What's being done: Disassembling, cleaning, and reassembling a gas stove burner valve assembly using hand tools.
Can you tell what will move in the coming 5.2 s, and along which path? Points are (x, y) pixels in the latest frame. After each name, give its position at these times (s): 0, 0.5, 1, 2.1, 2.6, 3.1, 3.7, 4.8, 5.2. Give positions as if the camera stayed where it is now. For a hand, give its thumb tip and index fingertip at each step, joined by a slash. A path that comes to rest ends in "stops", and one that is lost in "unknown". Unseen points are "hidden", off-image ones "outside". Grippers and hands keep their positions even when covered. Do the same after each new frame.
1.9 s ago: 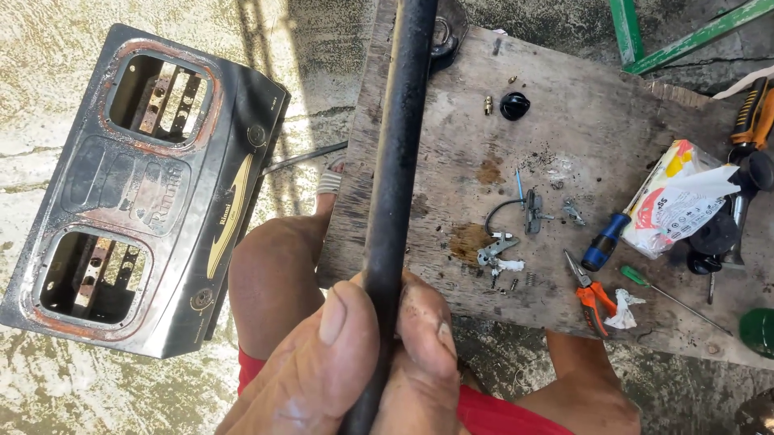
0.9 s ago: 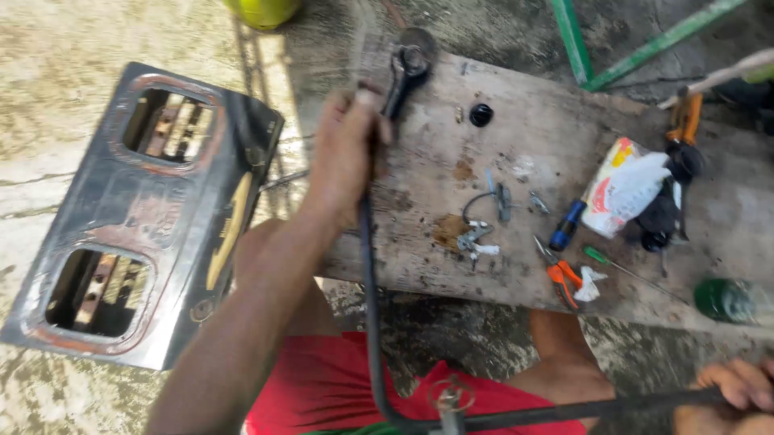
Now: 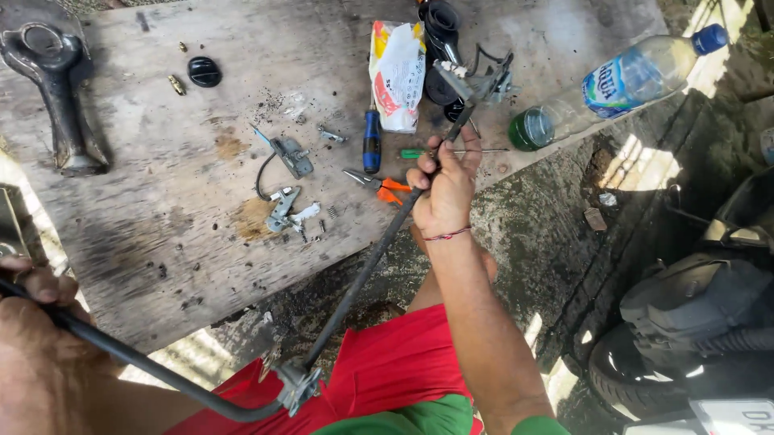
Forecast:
bent black gas pipe with valves: (302, 375) (261, 399) (277, 353) (291, 266) (334, 236) (244, 267) (230, 267) (230, 270) (218, 253)
left hand: (8, 263)/(16, 268) outside outside (10, 238)/outside outside (175, 321)/(129, 276) (201, 303)/(162, 265) (206, 305)/(191, 278) (187, 286)/(169, 279)
right hand: (446, 145)/(467, 129) (426, 152)/(433, 144) (452, 156)/(447, 147) (445, 137)/(437, 124) (440, 123)/(433, 127) (403, 130)/(405, 133) (404, 156)/(404, 146) (391, 216)/(388, 207) (306, 266)/(301, 256)

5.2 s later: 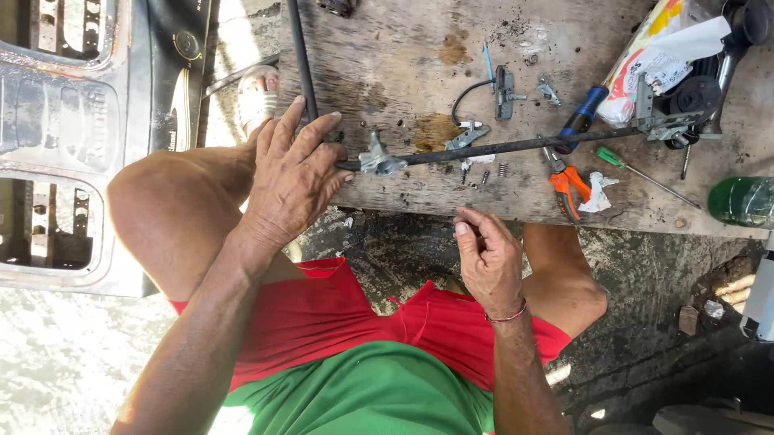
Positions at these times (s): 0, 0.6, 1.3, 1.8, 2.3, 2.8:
bent black gas pipe with valves: (397, 161) (425, 127) (428, 116) (404, 139) (388, 142) (410, 143)
left hand: (355, 174)/(342, 158) (373, 140)/(355, 105) (376, 125)/(354, 82) (344, 158)/(331, 124) (334, 157)/(326, 133) (359, 154)/(354, 136)
right hand: (463, 222)/(460, 209) (442, 227)/(439, 214) (455, 220)/(452, 203) outside outside (529, 175)/(536, 164)

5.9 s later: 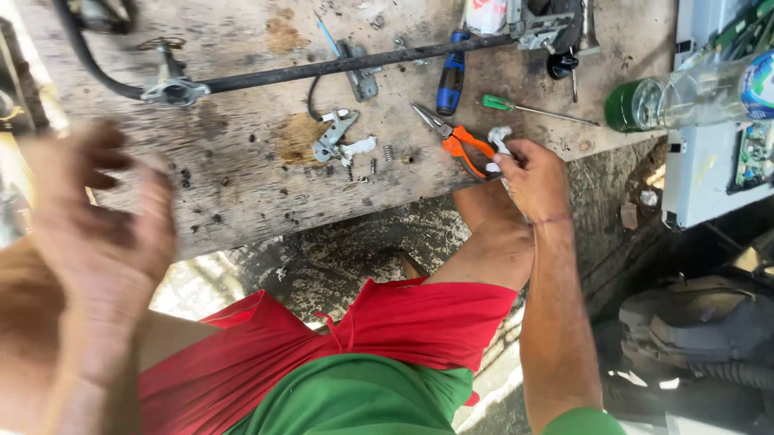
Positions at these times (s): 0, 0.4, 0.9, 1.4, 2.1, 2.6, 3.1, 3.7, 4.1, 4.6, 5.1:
Aqua plastic bottle with green liquid: (701, 97) (701, 97) (701, 97) (701, 97) (673, 77) (620, 115) (451, 256) (463, 271) (444, 265) (407, 264) (385, 257)
crumpled white tissue: (499, 147) (321, 220) (298, 172) (283, 157) stops
left hand: (155, 153)/(118, 127) (301, 224)/(296, 208) (140, 218)/(143, 207) (161, 193)/(158, 198) (174, 222)/(196, 222) (267, 212)/(264, 210) (320, 230)/(322, 226) (333, 243)/(340, 235) (319, 248)/(325, 241) (283, 251)/(291, 251) (299, 263)/(298, 262)
right hand: (494, 161)/(502, 148) (318, 234)/(321, 226) (310, 183)/(308, 165) (477, 172)/(492, 144) (629, 85)/(717, 114) (607, 125)/(595, 139) (465, 287)/(467, 209) (470, 301)/(464, 222) (455, 296)/(450, 217) (429, 295)/(424, 219) (402, 297)/(421, 220)

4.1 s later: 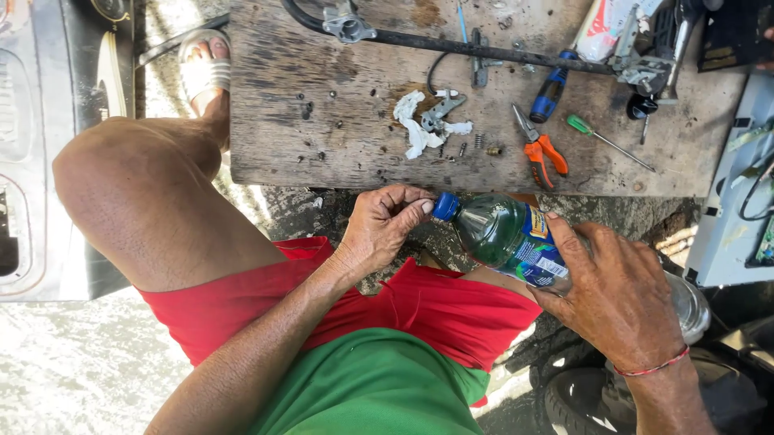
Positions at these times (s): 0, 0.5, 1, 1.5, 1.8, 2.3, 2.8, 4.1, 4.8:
Aqua plastic bottle with green liquid: (550, 254) (504, 246) (494, 232) (563, 207) (582, 214) (605, 225) (588, 228) (564, 222) (534, 192)
left hand: (426, 210)/(430, 206) (389, 204)/(393, 207) (390, 222)/(387, 221) (347, 184)/(361, 196) (343, 165)/(359, 169) (393, 182)/(394, 183) (327, 95)/(319, 109) (295, 95)/(291, 91) (319, 89)/(306, 98)
right hand: (532, 292)/(556, 216) (499, 288)/(524, 213) (479, 280)/(524, 213) (502, 255)/(589, 202) (515, 263)/(580, 217) (515, 268)/(605, 231) (512, 264)/(595, 225) (509, 260)/(589, 212) (486, 257)/(541, 176)

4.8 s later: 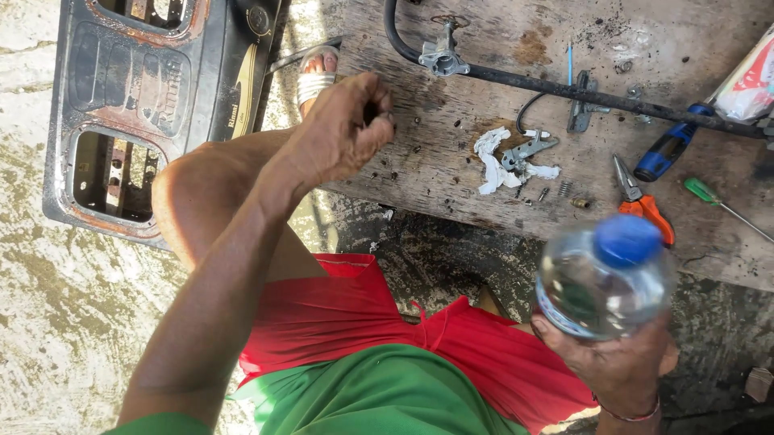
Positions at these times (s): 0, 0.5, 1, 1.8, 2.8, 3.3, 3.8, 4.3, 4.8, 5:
Aqua plastic bottle with green liquid: (602, 280) (534, 259) (550, 274) (557, 296) hidden hidden (580, 293) (568, 283) (577, 287) (571, 289)
tiny dark metal valve part: hidden hidden hidden hidden hidden hidden (420, 157) (448, 209) (444, 216) (445, 217)
left hand: (393, 120)/(381, 125) (438, 201)/(424, 180) (441, 214)/(428, 194) (408, 194)/(416, 186) (340, 86)/(351, 68) (386, 123)/(380, 121) (416, 162)/(412, 155) (438, 225)/(440, 207) (437, 227)/(440, 211) (437, 226)/(443, 213)
right hand: (538, 322)/(623, 252) (539, 304)/(577, 224) (552, 314)/(581, 235) (519, 338)/(594, 273) unknown

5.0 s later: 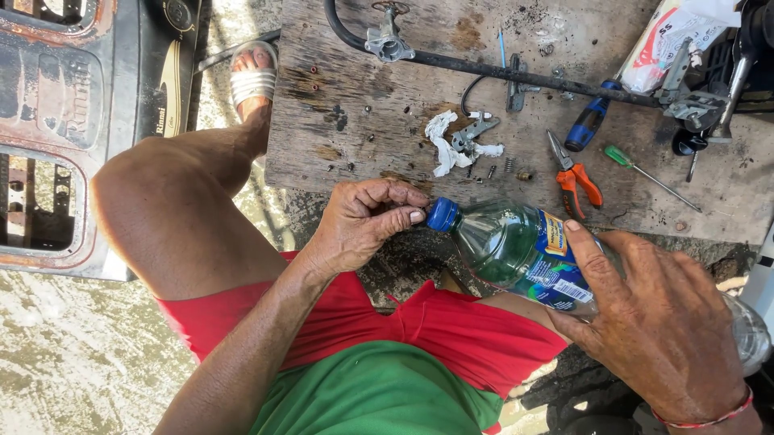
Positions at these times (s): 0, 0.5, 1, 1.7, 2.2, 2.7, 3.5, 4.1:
Aqua plastic bottle with green liquid: (556, 263) (530, 271) (569, 271) outside outside (740, 172) stops
crumpled white tissue: (444, 144) (444, 144) (444, 144) (444, 144) (444, 144) (444, 144) (444, 135) (445, 216)
tiny dark metal valve part: (424, 209) (433, 211) (440, 203) (429, 214) (420, 211) (441, 210) (412, 217) (419, 215)
left hand: (417, 219)/(422, 206) (435, 210)/(434, 220) (426, 195)/(440, 204) (430, 227)/(426, 221) (419, 217)/(420, 211) (442, 214)/(432, 201) (408, 218)/(406, 207) (416, 218)/(412, 209)
right hand: (554, 315)/(581, 228) (509, 322)/(562, 245) (518, 322)/(586, 253) outside unknown

